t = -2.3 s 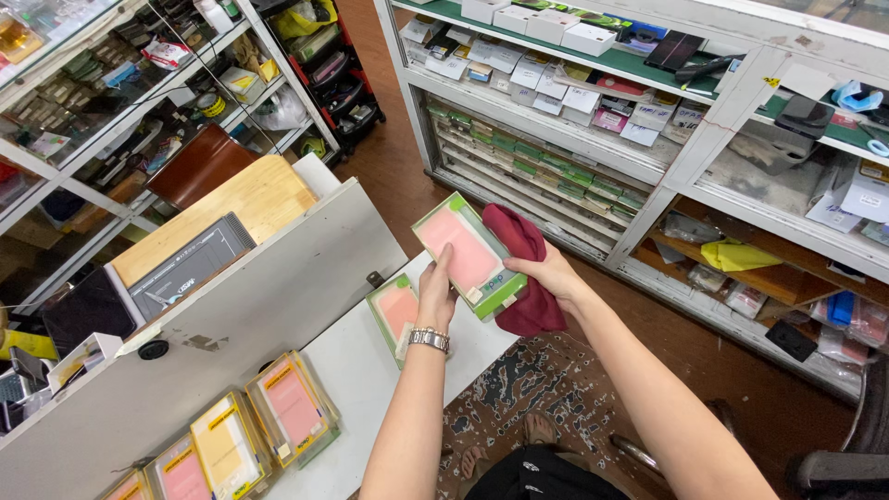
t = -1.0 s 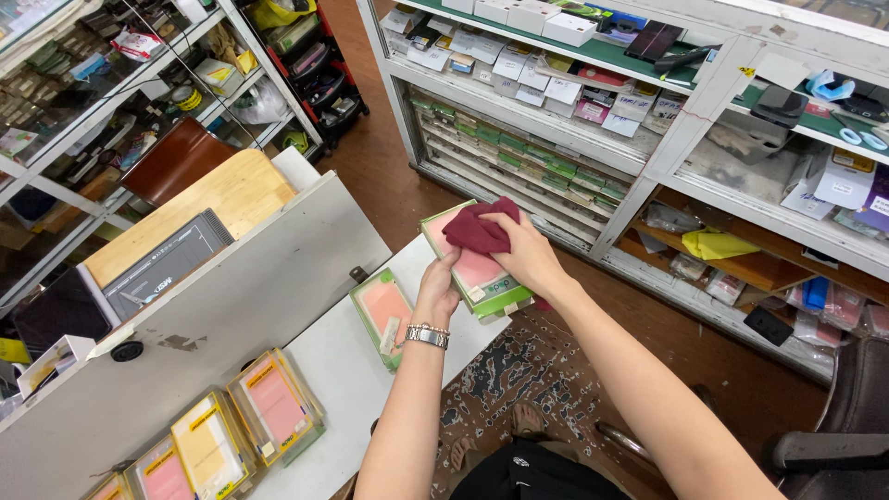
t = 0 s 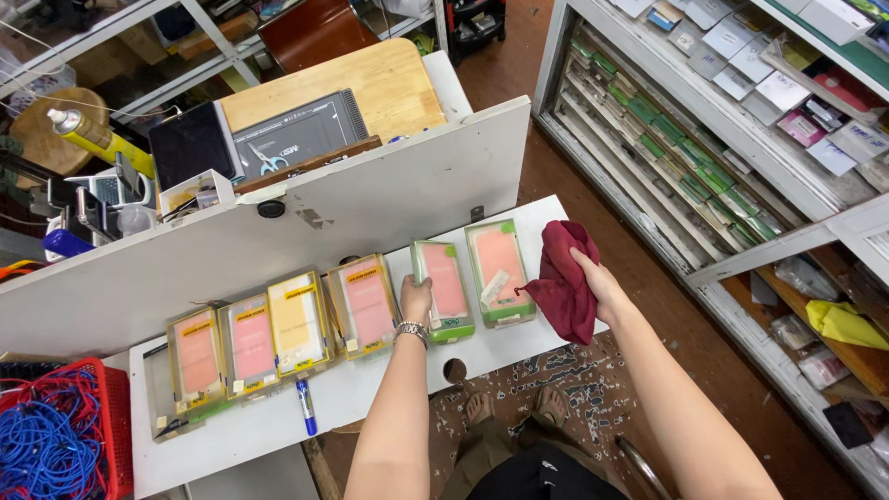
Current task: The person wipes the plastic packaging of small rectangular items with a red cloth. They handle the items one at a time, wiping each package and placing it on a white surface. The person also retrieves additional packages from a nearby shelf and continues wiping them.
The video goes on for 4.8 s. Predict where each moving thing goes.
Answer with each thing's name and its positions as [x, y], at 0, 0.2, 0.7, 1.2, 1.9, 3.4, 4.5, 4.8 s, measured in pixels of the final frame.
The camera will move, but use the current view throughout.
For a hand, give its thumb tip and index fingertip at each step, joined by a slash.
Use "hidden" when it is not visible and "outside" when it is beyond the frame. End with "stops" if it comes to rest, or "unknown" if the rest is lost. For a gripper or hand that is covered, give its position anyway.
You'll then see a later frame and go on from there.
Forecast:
dark red cloth: [563, 282] [569, 278] [547, 292] [586, 239] [635, 245] [588, 241] [587, 207] [592, 209]
green package with peach case: [500, 272] [500, 272] [505, 261] [577, 224] [606, 228] [544, 211] [590, 269] [606, 281]
left hand: [429, 278]/[419, 276] [436, 277]/[410, 263] [491, 267]/[486, 271] [556, 235]/[560, 226] [580, 231]/[584, 225] [528, 221]/[537, 214] [558, 237]/[563, 238] [572, 247]/[578, 246]
right hand: [573, 249]/[560, 253] [583, 246]/[572, 248] [549, 265]/[544, 266] [580, 268]/[595, 229] [610, 268]/[627, 236] [592, 268]/[592, 226] [587, 227]/[586, 199] [579, 220]/[573, 183]

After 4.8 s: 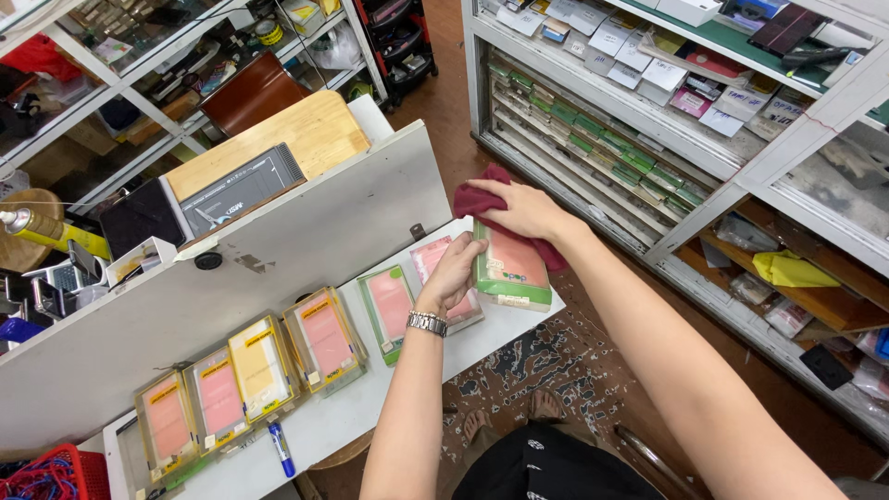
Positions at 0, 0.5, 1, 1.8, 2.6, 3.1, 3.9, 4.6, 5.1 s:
dark red cloth: [493, 204] [506, 215] [529, 204] [474, 228] [494, 229] [476, 246] [521, 303] [523, 261] [519, 284]
green package with peach case: [511, 264] [519, 276] [509, 257] [447, 228] [455, 221] [446, 205] [468, 201] [500, 238] [477, 241]
left hand: [483, 241]/[491, 240] [493, 242]/[499, 239] [485, 231]/[496, 224] [430, 227]/[446, 215] [453, 226]/[465, 217] [456, 225]/[458, 216] [467, 223]/[459, 208] [497, 214]/[495, 206] [477, 225]/[458, 223]
right hand: [482, 216]/[473, 185] [489, 205]/[483, 187] [506, 178]/[509, 163] [489, 247]/[474, 207] [506, 242]/[501, 213] [488, 259]/[474, 226] [529, 244]/[512, 243] [518, 213]/[507, 212] [512, 227]/[505, 227]

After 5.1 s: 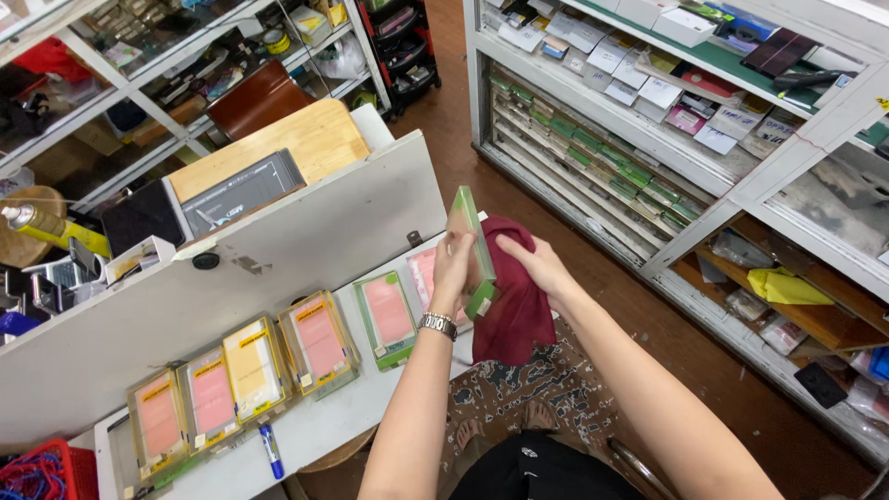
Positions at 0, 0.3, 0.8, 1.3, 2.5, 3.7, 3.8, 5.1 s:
dark red cloth: [511, 296] [483, 281] [490, 296] [499, 321] [562, 296] [524, 267] [496, 243] [548, 301]
green package with peach case: [471, 251] [399, 292] [374, 318] stops
pink floral package with pink case: [431, 282] [431, 282] [431, 282] [440, 282] [508, 235] [486, 223] [465, 210] [520, 247]
left hand: [471, 236]/[453, 233] [419, 282]/[371, 278] [401, 311]/[355, 299] [437, 293]/[440, 303] [497, 251]/[489, 233] [493, 245]/[482, 227] [473, 235]/[459, 218] [504, 233]/[476, 228]
right hand: [505, 239]/[498, 239] [474, 243]/[472, 241] [473, 258]/[475, 258] [474, 294]/[476, 289] [541, 236]/[533, 218] [496, 236]/[495, 207] [489, 267]/[482, 224] [519, 261]/[530, 235]

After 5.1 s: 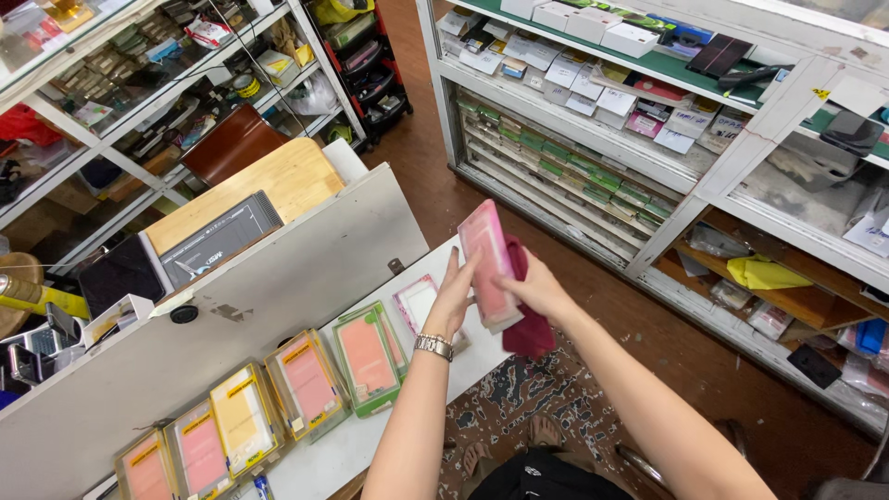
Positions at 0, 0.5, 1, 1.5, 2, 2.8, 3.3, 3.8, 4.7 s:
dark red cloth: [526, 312] [532, 252] [497, 299] [465, 280] [476, 283] [534, 263] [512, 290] [526, 260] [458, 254]
pink floral package with pink case: [489, 265] [488, 282] [438, 281] [425, 271] [421, 251] [519, 201] [455, 224] [446, 252] [454, 263]
left hand: [476, 251]/[450, 248] [460, 251]/[502, 258] [399, 262]/[440, 260] [394, 252]/[438, 252] [421, 232]/[431, 244] [493, 257]/[508, 261] [410, 223]/[446, 209] [403, 243]/[436, 228] [424, 244]/[459, 238]
right hand: [493, 277]/[502, 249] [518, 214]/[517, 194] [474, 267]/[462, 244] [480, 300]/[452, 284] [462, 292]/[460, 244] [548, 215]/[548, 210] [513, 238]/[492, 245] [517, 224]/[510, 210] [458, 268]/[441, 237]

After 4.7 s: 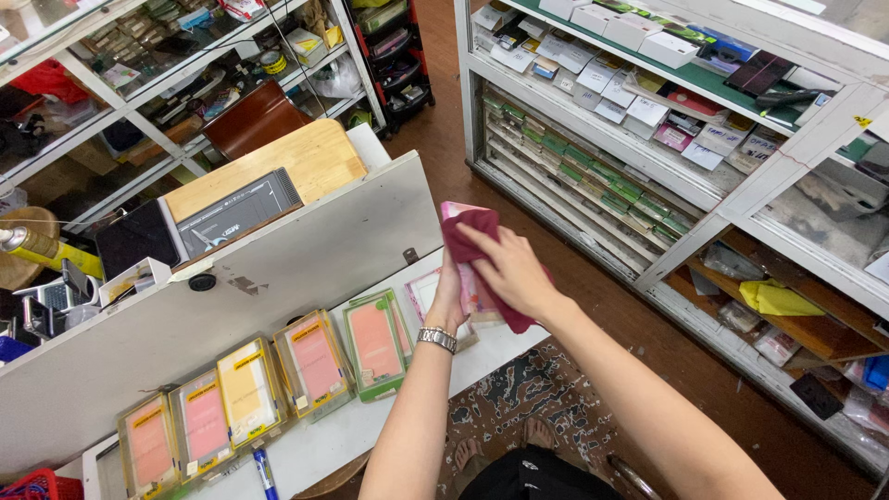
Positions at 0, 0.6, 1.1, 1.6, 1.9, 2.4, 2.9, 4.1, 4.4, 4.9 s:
dark red cloth: [479, 250] [473, 250] [468, 279] [469, 293] [472, 291] [483, 277] [470, 282] [497, 247] [562, 245] [505, 241]
pink floral package with pink case: [472, 260] [472, 263] [451, 273] [422, 315] [381, 334] [367, 337] stops
pink floral package with white case: [432, 303] [432, 303] [432, 303] [432, 303] [432, 303] [432, 303] [442, 300] [468, 225] [464, 240] [455, 252]
left hand: [445, 237]/[479, 235] [442, 243]/[479, 243] [422, 253]/[462, 252] [406, 306]/[408, 302] [372, 326]/[357, 318] [394, 304]/[377, 288] [438, 303]/[432, 307] [475, 255]/[477, 238] [450, 246]/[448, 234] [470, 262]/[458, 242]
right hand: [478, 264]/[464, 231] [475, 271]/[459, 236] [474, 297]/[453, 267] [473, 272]/[459, 251] [470, 267]/[460, 248] [476, 262]/[473, 240] [468, 311]/[467, 272] [488, 271]/[503, 238] [556, 231]/[578, 223] [497, 249]/[517, 225]

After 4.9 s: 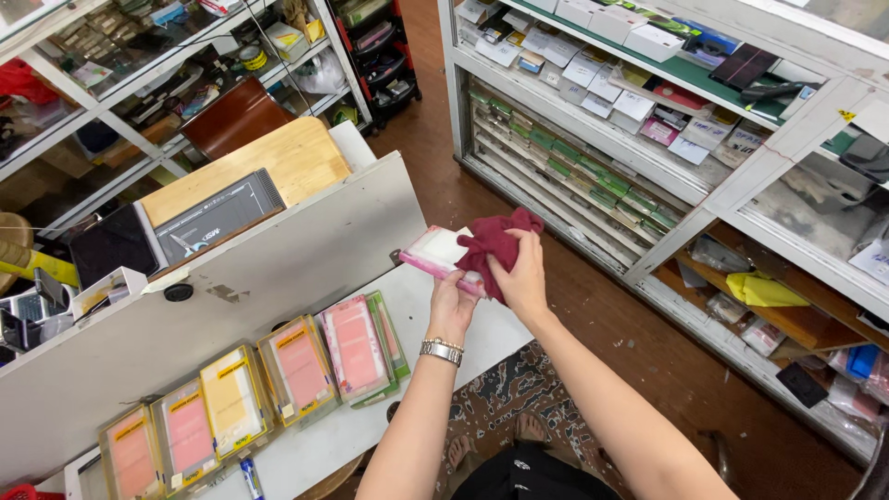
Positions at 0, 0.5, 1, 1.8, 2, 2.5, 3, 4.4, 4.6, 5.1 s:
dark red cloth: [496, 247] [484, 251] [475, 258] [490, 247] [487, 247] [479, 230] [468, 230] [450, 290] [449, 302] [446, 304]
pink floral package with white case: [444, 260] [441, 254] [431, 257] [443, 265] [454, 274] [475, 292] [464, 295] [362, 333] [333, 345] [335, 348]
left hand: [462, 267]/[450, 246] [463, 261]/[452, 246] [449, 259]/[441, 244] [457, 275]/[443, 250] [466, 283]/[458, 257] [480, 293]/[474, 256] [466, 306]/[463, 273] [383, 334]/[365, 312] [353, 344]/[327, 325] [358, 348]/[327, 329]
right hand: [488, 256]/[508, 231] [478, 271]/[498, 243] [476, 274]/[495, 247] [485, 253]/[499, 227] [478, 259]/[491, 232] [472, 252]/[490, 224] [463, 244]/[478, 217] [438, 275]/[455, 265] [436, 289]/[453, 275] [432, 298]/[449, 277]

